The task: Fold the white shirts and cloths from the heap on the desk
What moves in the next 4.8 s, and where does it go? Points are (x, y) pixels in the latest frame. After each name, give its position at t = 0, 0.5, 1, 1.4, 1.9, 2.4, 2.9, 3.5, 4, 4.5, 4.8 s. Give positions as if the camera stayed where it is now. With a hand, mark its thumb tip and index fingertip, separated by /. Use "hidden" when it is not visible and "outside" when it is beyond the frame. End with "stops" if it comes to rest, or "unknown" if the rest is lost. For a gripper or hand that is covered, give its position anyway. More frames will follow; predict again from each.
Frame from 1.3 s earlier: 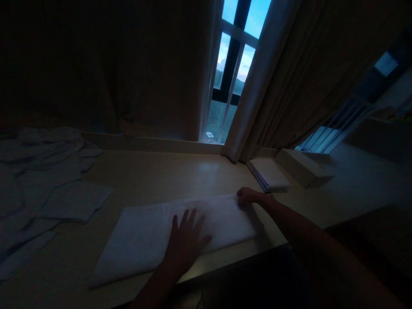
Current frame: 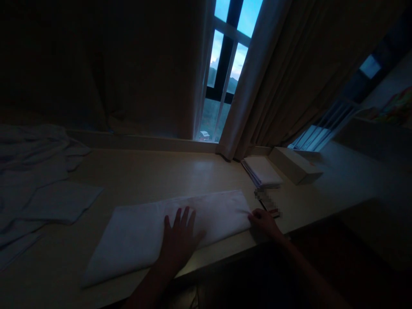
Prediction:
left hand: (203, 231)/(196, 212) (203, 231)/(198, 212) (186, 214)/(181, 202) (163, 207)/(161, 207) (157, 204)/(155, 207) (159, 206)/(157, 205) (168, 208)/(166, 202) (167, 209)/(162, 207) (218, 251)/(220, 226) (190, 221)/(187, 205) (174, 213)/(167, 203)
right hand: (250, 216)/(253, 220) (249, 211)/(250, 215) (254, 221)/(257, 224) (254, 219)/(256, 222) (252, 219)/(253, 222) (250, 217)/(251, 220) (250, 216)/(252, 218) (256, 211)/(255, 210) (241, 226)/(241, 210) (239, 227)/(240, 211) (242, 224)/(241, 210)

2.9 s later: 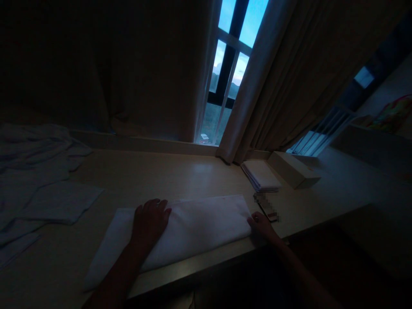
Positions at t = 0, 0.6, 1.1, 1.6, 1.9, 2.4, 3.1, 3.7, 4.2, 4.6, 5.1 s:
left hand: (169, 210)/(167, 204) (168, 211)/(163, 209) (217, 254)/(220, 229) (190, 223)/(187, 207) (175, 215)/(167, 205) (200, 230)/(201, 213) (185, 219)/(180, 204) (194, 236)/(193, 216) (181, 229)/(177, 211) (170, 225)/(165, 210) (158, 224)/(153, 210)
right hand: (249, 219)/(251, 221) (255, 214)/(255, 213) (241, 229)/(240, 213) (238, 230)/(239, 215) (242, 227)/(241, 214) (199, 219)/(198, 206) stops

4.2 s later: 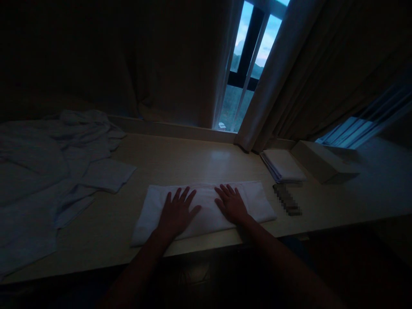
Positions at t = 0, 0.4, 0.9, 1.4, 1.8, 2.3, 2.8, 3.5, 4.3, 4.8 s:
left hand: (199, 208)/(196, 192) (190, 203)/(186, 189) (180, 201)/(175, 189) unknown

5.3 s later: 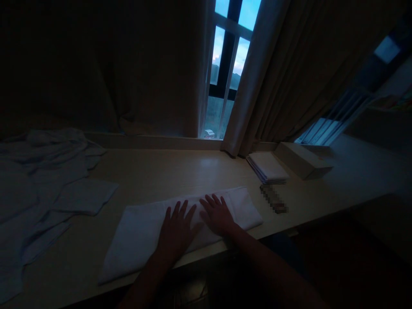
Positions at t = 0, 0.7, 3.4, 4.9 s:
left hand: (199, 224)/(194, 206) (193, 216)/(192, 202) unknown

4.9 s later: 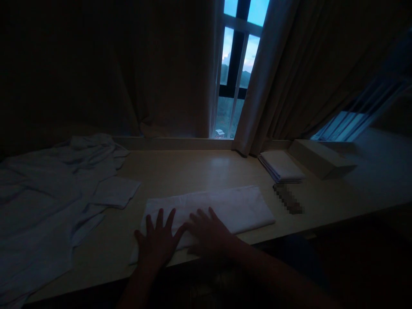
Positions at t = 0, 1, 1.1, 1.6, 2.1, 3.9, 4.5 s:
white folded cloth: (205, 217) (205, 217) (205, 217) (205, 217) (205, 217) hidden (210, 209)
left hand: (182, 228)/(174, 211) (222, 225)/(219, 206) (222, 224)/(218, 206) (178, 214)/(168, 201) unknown

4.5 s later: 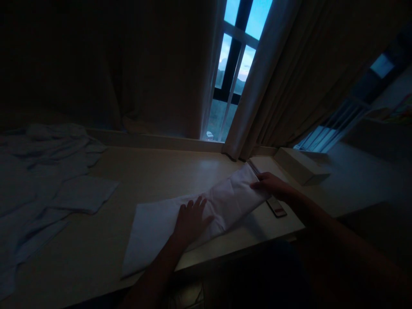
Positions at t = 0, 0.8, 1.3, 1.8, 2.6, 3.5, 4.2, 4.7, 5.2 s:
white folded cloth: (201, 215) (166, 230) (170, 232) (162, 234) (178, 228) (180, 227) (180, 225) stops
right hand: (251, 187)/(251, 187) (157, 218)/(163, 214) (141, 239)/(149, 232) (159, 215)/(166, 214) (216, 234)/(215, 223) (215, 237)/(217, 218) (218, 239)/(218, 220) (216, 241)/(214, 220) (172, 246)/(177, 221)

